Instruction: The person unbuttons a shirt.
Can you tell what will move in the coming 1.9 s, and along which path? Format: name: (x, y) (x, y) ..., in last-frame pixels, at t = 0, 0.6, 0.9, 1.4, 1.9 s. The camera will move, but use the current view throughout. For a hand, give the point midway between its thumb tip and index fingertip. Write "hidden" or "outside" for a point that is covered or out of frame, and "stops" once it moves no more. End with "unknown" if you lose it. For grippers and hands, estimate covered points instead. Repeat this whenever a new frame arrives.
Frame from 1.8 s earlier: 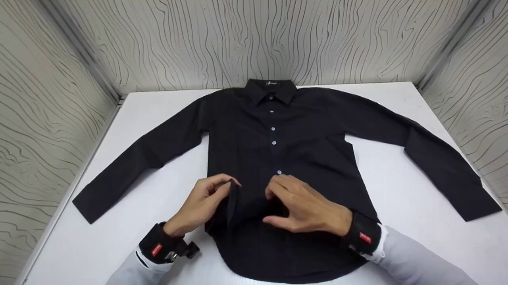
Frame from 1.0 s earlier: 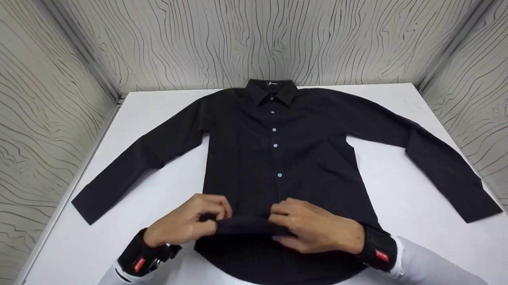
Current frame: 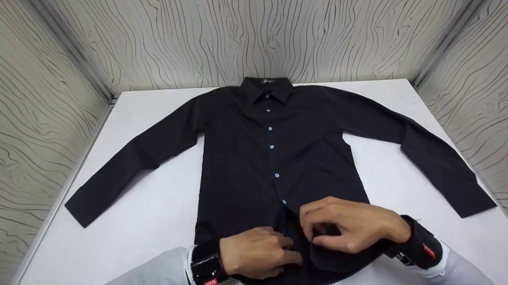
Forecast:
left hand: (296, 273) (275, 262) (258, 181) (259, 110) (270, 103)
right hand: (318, 248) (317, 249) (304, 199) (292, 133) (282, 120)

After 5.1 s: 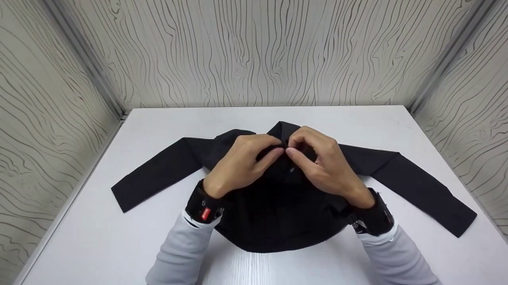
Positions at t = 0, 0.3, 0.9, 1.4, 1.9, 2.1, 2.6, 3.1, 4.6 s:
left hand: (289, 156) (289, 152) (297, 149) (293, 151) (294, 150) (295, 148) (271, 133) (284, 152) (289, 145)
right hand: (295, 156) (297, 158) (305, 146) (298, 148) (298, 142) (301, 136) (312, 128) (311, 129) (293, 140)

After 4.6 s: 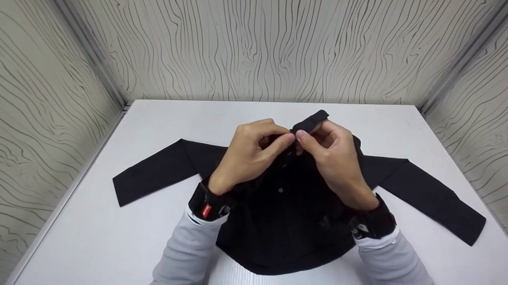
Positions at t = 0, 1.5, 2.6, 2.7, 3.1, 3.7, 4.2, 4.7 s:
left hand: (298, 145) (278, 147) (284, 156) (283, 156) (284, 155) (288, 153) (289, 148) (295, 152)
right hand: (303, 140) (320, 126) (326, 125) (327, 124) (332, 121) (296, 143) stops

